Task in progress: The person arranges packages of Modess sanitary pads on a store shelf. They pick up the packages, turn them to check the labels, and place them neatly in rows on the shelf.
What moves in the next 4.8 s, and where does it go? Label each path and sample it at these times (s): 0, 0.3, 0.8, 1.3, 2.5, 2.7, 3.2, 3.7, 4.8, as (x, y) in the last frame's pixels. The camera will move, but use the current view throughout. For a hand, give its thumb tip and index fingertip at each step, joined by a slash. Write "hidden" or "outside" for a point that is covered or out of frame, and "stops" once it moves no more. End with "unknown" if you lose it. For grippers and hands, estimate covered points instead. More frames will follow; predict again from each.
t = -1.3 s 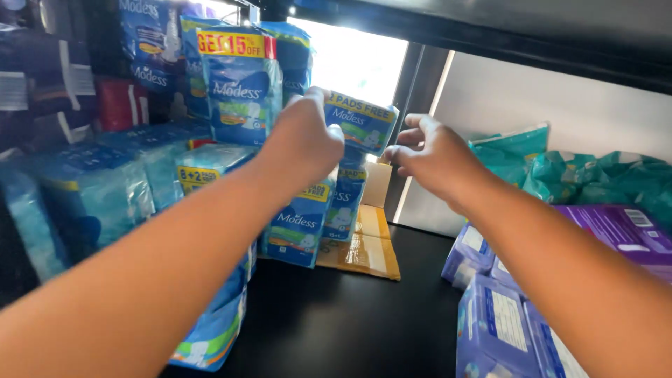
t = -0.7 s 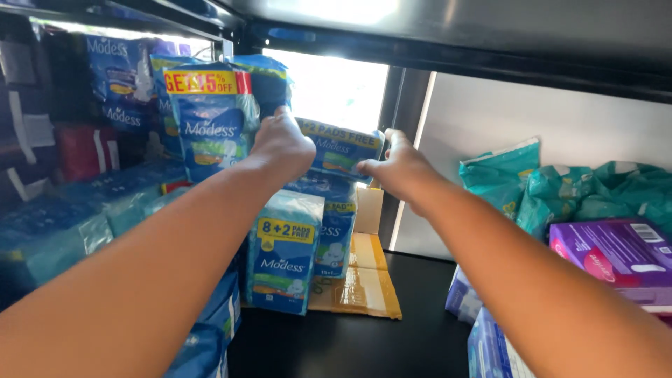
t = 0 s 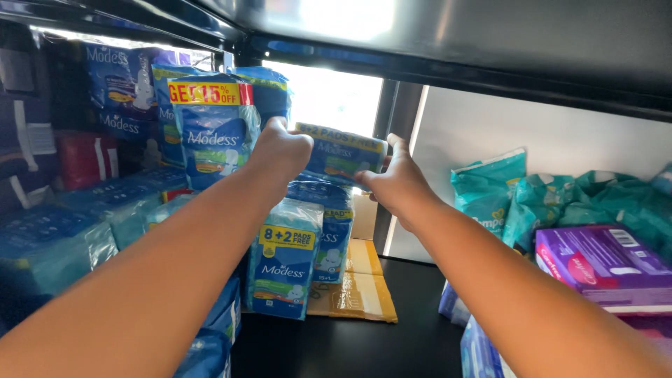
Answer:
blue Modess 8+2 pads pack: (338, 155) (343, 168) (327, 166) (366, 186) (363, 286) (362, 290) outside outside outside
left hand: (304, 145)/(289, 122) (331, 147)/(327, 142) (294, 161)/(279, 138) (318, 192)/(293, 146) (291, 374)/(296, 261) outside/(297, 257) outside outside outside/(205, 262)
right hand: (357, 178)/(392, 135) (356, 180)/(387, 142) (350, 191)/(386, 151) (379, 229)/(406, 162) outside/(405, 270) outside/(407, 271) outside outside (267, 345)/(250, 258)

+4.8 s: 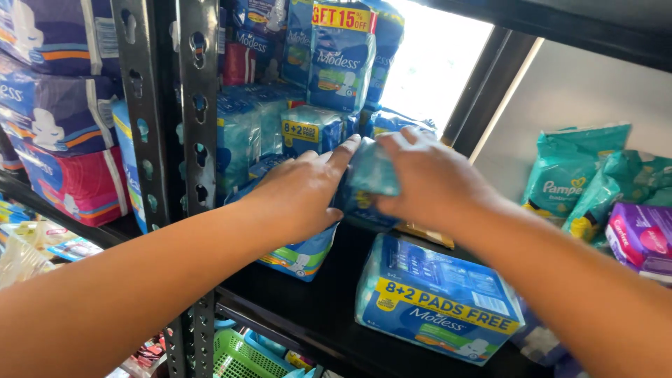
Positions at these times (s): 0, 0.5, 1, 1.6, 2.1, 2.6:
blue Modess 8+2 pads pack with pale teal sides: (370, 187) (413, 177) (419, 201) (445, 197) (426, 163) (400, 188)
left hand: (335, 219)/(352, 134) (387, 188)/(382, 137) (401, 201)/(406, 154) (396, 210)/(418, 158) (387, 175)/(377, 131) (356, 163)/(360, 143)
right hand: (383, 207)/(382, 141) (471, 182)/(463, 130) (430, 205)/(451, 160) (447, 188)/(492, 171) (465, 175)/(494, 143) (423, 213)/(434, 178)

